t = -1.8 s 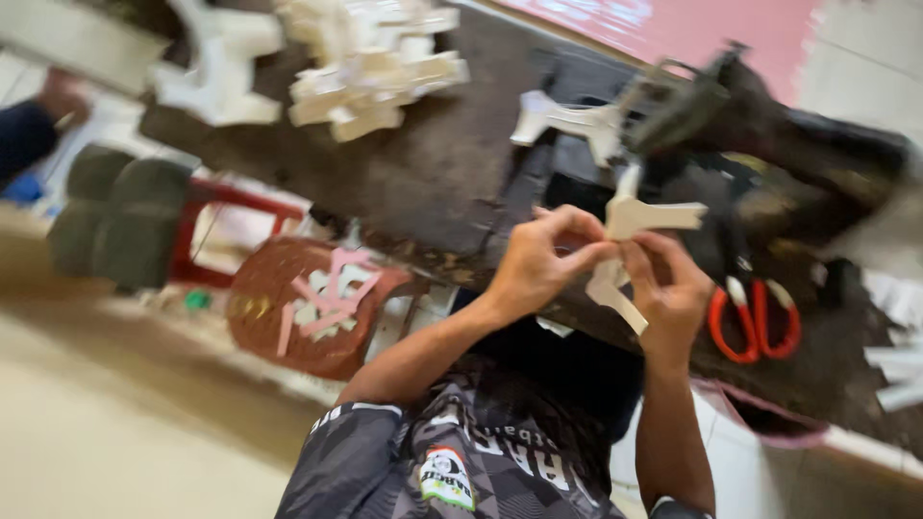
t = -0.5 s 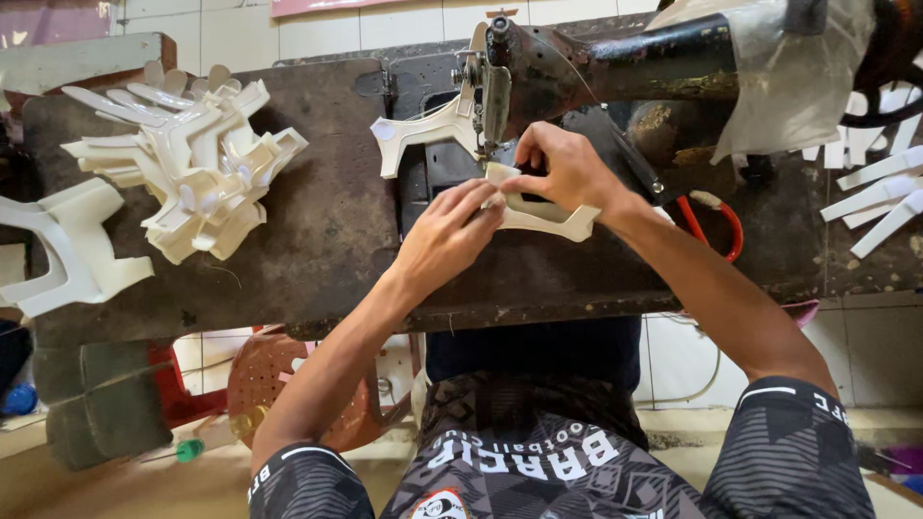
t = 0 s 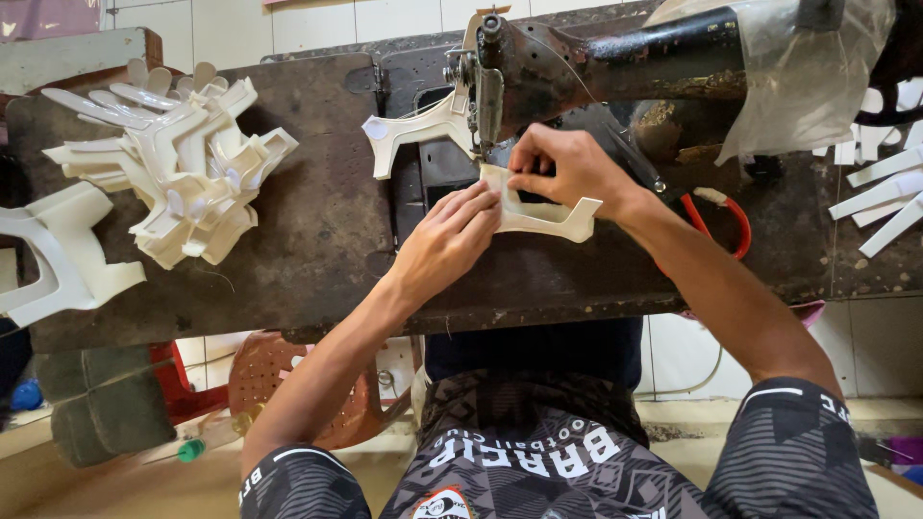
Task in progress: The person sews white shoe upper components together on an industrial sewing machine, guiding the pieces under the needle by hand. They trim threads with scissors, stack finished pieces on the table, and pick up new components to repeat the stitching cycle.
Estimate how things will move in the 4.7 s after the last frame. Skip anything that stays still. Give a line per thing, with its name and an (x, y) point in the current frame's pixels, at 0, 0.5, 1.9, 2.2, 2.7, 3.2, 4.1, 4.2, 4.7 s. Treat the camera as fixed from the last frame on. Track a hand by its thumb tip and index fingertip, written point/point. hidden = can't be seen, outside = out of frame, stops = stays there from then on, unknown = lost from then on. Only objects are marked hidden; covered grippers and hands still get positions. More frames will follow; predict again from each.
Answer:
white Y-shaped shoe upper piece: (531, 218) (528, 195) (529, 182) (529, 182) (529, 182) (529, 182) (533, 174) (535, 159) (530, 145)
white shoe upper piece with strap: (424, 127) (431, 85) hidden hidden hidden (177, 123) hidden hidden hidden
red-handled scissors: (684, 202) (684, 202) (679, 221) (595, 193) (579, 183) (638, 184) (711, 214) stops
left hand: (490, 229)/(495, 207) (487, 203)/(488, 188) (452, 146)/(464, 124) (480, 105)/(506, 78) (477, 62)/(482, 20) (113, 98)/(96, 111) (504, 193)/(509, 163) (500, 186)/(503, 154) (498, 172)/(498, 148)
right hand: (513, 178)/(522, 161) (516, 93)/(530, 17) (661, 248)/(687, 195) (574, 229)/(627, 214) (555, 213)/(603, 187) (606, 210)/(648, 180) (582, 222)/(618, 156) (543, 203)/(563, 141) (518, 162)/(523, 146)

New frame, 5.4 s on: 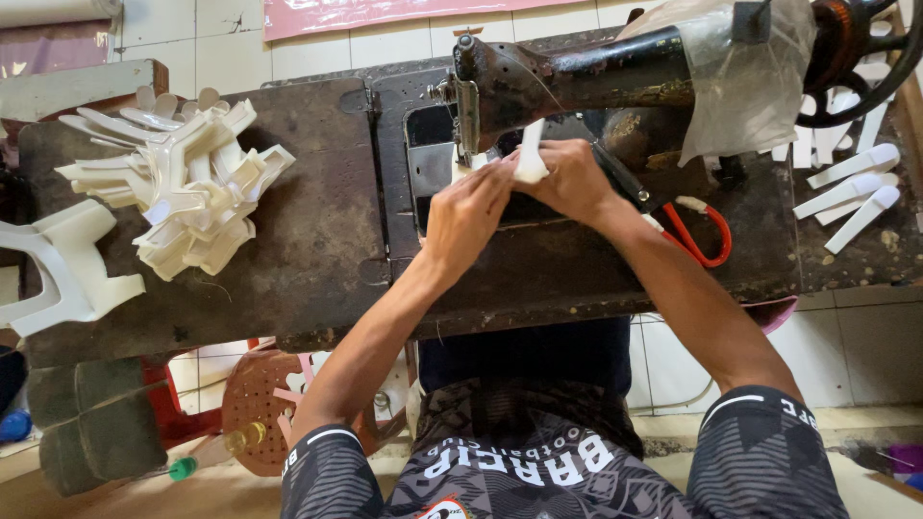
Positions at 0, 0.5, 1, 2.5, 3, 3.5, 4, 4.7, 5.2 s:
white Y-shaped shoe upper piece: (516, 161) (504, 171) (508, 165) (502, 169) (497, 165) (497, 165) (497, 165) (497, 159) (515, 134)
left hand: (503, 189)/(510, 162) (509, 205)/(515, 177) (513, 199)/(520, 166) (481, 192)/(489, 179) (485, 215)/(491, 191) (494, 215)/(501, 190) (485, 202)/(499, 175) (470, 182)/(487, 160) (491, 174)/(473, 152)
right hand: (509, 175)/(511, 158) (520, 135)/(524, 135) (525, 133)/(523, 134) (526, 148)/(525, 136) (528, 214)/(523, 207) (530, 212)/(528, 199) (534, 196)/(528, 182) (532, 195)/(518, 177) (518, 197)/(504, 182)

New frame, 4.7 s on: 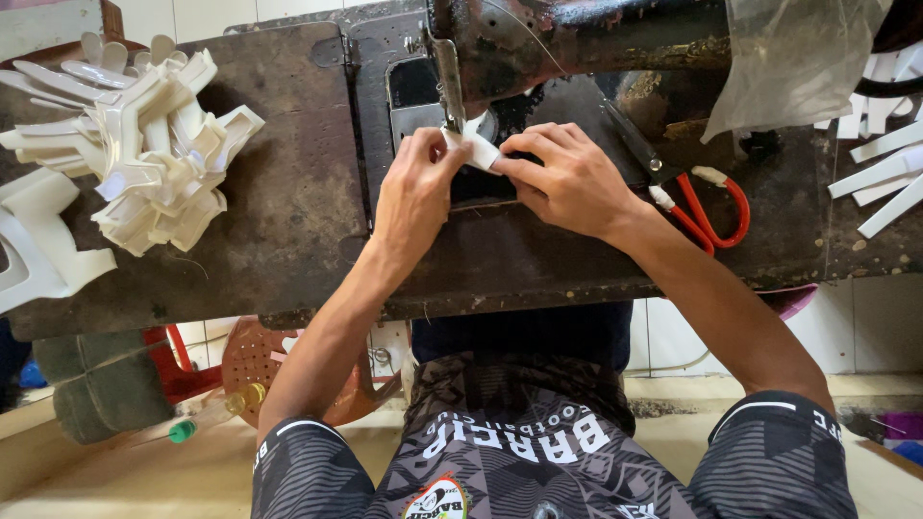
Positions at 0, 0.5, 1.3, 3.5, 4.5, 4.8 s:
white Y-shaped shoe upper piece: (473, 147) (492, 119) (458, 136) (397, 100) (380, 111) (380, 111)
white strap with rounded end: (891, 208) (891, 208) (891, 208) (891, 208) outside outside
left hand: (447, 168)/(465, 144) (468, 161)/(447, 136) (448, 138)/(447, 99) (369, 99)/(344, 79) (764, 296)/(809, 294) (879, 298)/(915, 286)
right hand: (516, 185)/(499, 167) (499, 188)/(484, 171) (502, 100)/(498, 105) unknown

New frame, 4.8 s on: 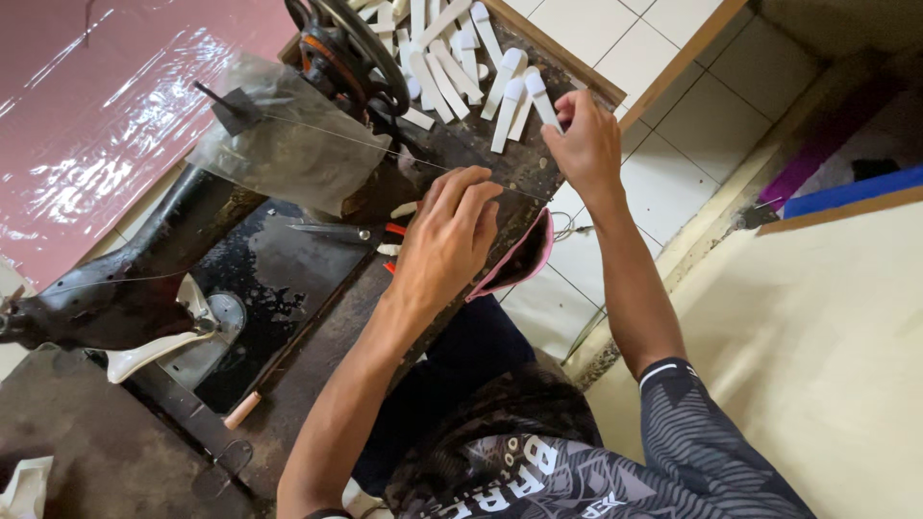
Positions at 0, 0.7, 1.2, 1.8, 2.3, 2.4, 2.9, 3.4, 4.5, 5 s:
white Y-shaped shoe upper piece: (147, 353) (147, 353) (147, 353) (147, 353) (147, 353) (147, 353) (147, 353) (147, 353) (147, 353) (175, 335)
white strap with rounded end: (544, 105) (455, 254) (416, 300) (403, 300) (364, 319) (337, 307) (363, 323) (328, 295) (305, 301) (305, 301)
small white velcro patch: (535, 85) (453, 221) (407, 264) (382, 268) (339, 293) (332, 293) (352, 292) (368, 253) (210, 355) (195, 333)
left hand: (492, 208)/(492, 189) (454, 245)/(442, 234) (414, 280)/(413, 274) (398, 280)/(389, 286) (350, 309)/(343, 300) (339, 312)/(332, 292) (363, 306)/(363, 285) (328, 295)/(297, 267) (124, 379)/(129, 375) (155, 377)/(127, 371)
right hand: (545, 127)/(563, 106) (470, 243)/(469, 225) (413, 279)/(418, 271) (390, 284)/(393, 270) (366, 306)/(352, 292) (351, 306)/(344, 295) (358, 288)/(359, 282) (386, 242)/(387, 241) (211, 353)/(207, 343) (35, 249)/(21, 247)

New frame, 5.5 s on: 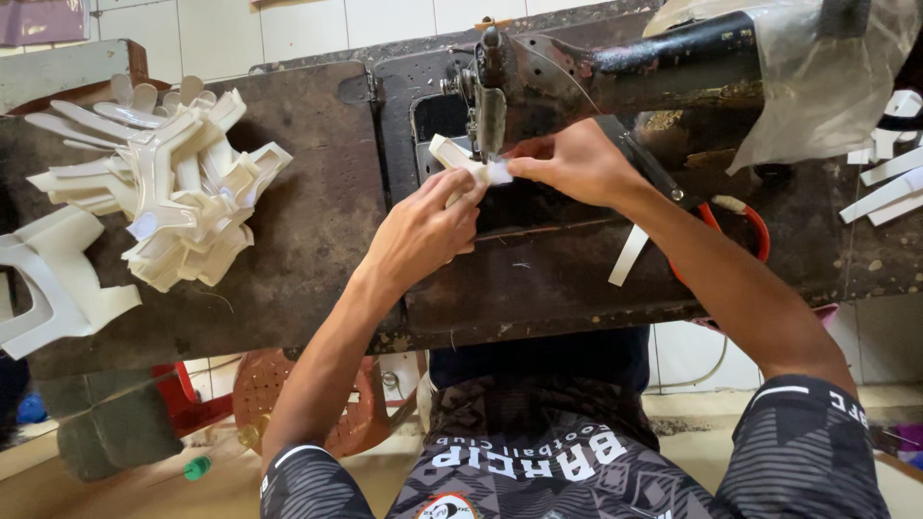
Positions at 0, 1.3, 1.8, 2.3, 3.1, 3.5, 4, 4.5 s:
white Y-shaped shoe upper piece: (459, 166) (451, 156) (446, 155) (437, 151) (502, 217) (512, 203) (516, 165) (477, 148)
small white velcro patch: (499, 173) (490, 173) (482, 176) (474, 167) (486, 175) stops
left hand: (474, 219)/(480, 187) (480, 222)/(497, 173) (455, 211)/(477, 181) (452, 197)/(469, 170) (512, 212)/(493, 179) (475, 177)/(469, 154) (490, 204)/(472, 170) (484, 190)/(469, 169)

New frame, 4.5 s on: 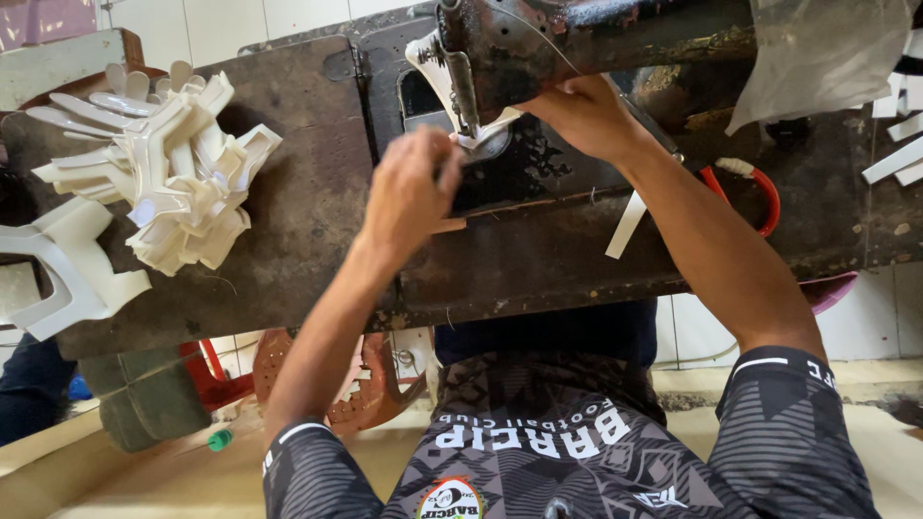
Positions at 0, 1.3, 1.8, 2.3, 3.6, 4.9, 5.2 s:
white Y-shaped shoe upper piece: (464, 115) (488, 178) (504, 181) (489, 197) (407, 198) (396, 150) (394, 149)
white strap with rounded end: (627, 223) (627, 223) (627, 223) (627, 223) (628, 219) (509, 125) (510, 123)
small white velcro patch: (464, 140) hidden (461, 157) (447, 170) (363, 177) (365, 139) (364, 138)
left hand: (461, 156)/(445, 134) (532, 209)/(491, 165) (470, 160)/(440, 155) (445, 184)/(428, 192) (460, 200)/(451, 187) (465, 187)/(452, 174) (462, 187)/(455, 158)
right hand: (521, 102)/(512, 99) (876, 20)/outside (850, 31)/outside (529, 116)/(518, 99) (602, 263)/(622, 235) (483, 135)/(489, 139) (479, 134)/(486, 135)

